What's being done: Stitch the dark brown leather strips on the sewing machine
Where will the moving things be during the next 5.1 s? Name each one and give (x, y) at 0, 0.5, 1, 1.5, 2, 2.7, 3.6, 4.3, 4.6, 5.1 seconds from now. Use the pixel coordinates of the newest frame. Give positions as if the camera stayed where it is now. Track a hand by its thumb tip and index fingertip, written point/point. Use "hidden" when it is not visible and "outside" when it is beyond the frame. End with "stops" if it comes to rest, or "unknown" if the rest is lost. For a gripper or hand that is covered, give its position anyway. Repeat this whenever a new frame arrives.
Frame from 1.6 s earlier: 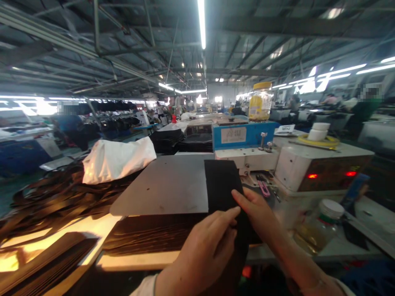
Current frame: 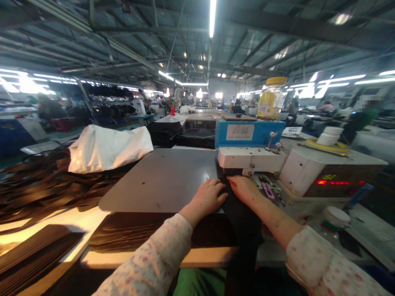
dark brown leather strip: (245, 230) (244, 227) (242, 221) (240, 217) (236, 213) (233, 204) (229, 194) (225, 185) (221, 177) (212, 166)

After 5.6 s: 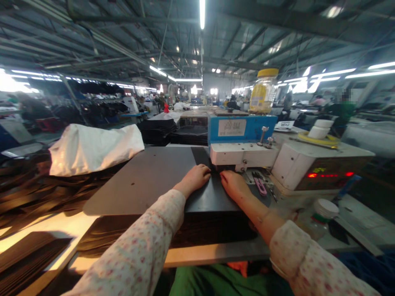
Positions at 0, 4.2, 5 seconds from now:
right hand: (222, 176)/(219, 176) (172, 255)/(170, 221) (228, 192)/(233, 206)

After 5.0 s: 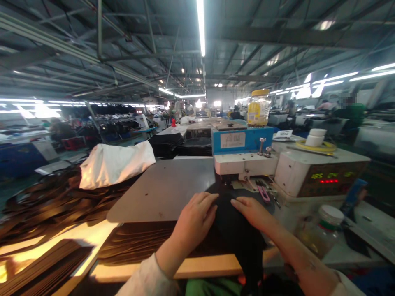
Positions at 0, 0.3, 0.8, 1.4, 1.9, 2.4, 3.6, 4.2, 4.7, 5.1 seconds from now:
dark brown leather strip: (242, 237) (245, 238) (242, 234) (244, 232) (244, 230) (243, 228) (238, 222) (234, 215) (231, 210) (228, 205)
left hand: (217, 211)/(222, 199) (222, 208)/(224, 200) (223, 202)/(225, 195) (222, 201)/(225, 194) stops
right hand: (232, 199)/(238, 212) (233, 199)/(232, 202) (228, 189)/(227, 185) (228, 188)/(224, 188) stops

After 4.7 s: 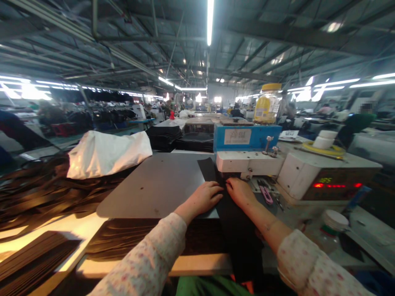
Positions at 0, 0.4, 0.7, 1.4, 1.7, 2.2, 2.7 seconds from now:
dark brown leather strip: (231, 209) (229, 204) (228, 200) (225, 191) (221, 184) (211, 173) (207, 167)
left hand: (223, 196)/(225, 190) (223, 196)/(225, 190) (222, 196)/(225, 190) (222, 196)/(225, 190) (222, 196)/(225, 191) (222, 198)/(225, 190) (212, 187)/(220, 185)

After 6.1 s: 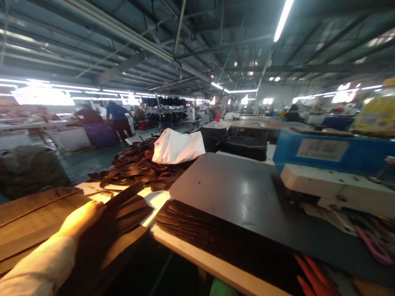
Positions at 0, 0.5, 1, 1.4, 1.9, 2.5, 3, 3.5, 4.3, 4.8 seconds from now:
dark brown leather strip: (123, 240) (260, 238) (319, 280) (315, 272) (315, 273) (321, 275) (320, 274) (322, 270) (311, 261) (308, 253)

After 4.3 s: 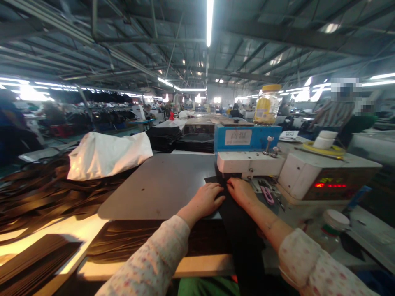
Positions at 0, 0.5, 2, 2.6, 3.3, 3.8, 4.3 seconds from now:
dark brown leather strip: (239, 225) (237, 220) (230, 206) (229, 199) (221, 181) (212, 172) (207, 165)
left hand: (225, 198)/(225, 190) (226, 198)/(225, 190) (225, 198)/(226, 191) (226, 198)/(227, 191) (225, 198)/(227, 191) (220, 195)/(224, 188) (215, 183)/(217, 181)

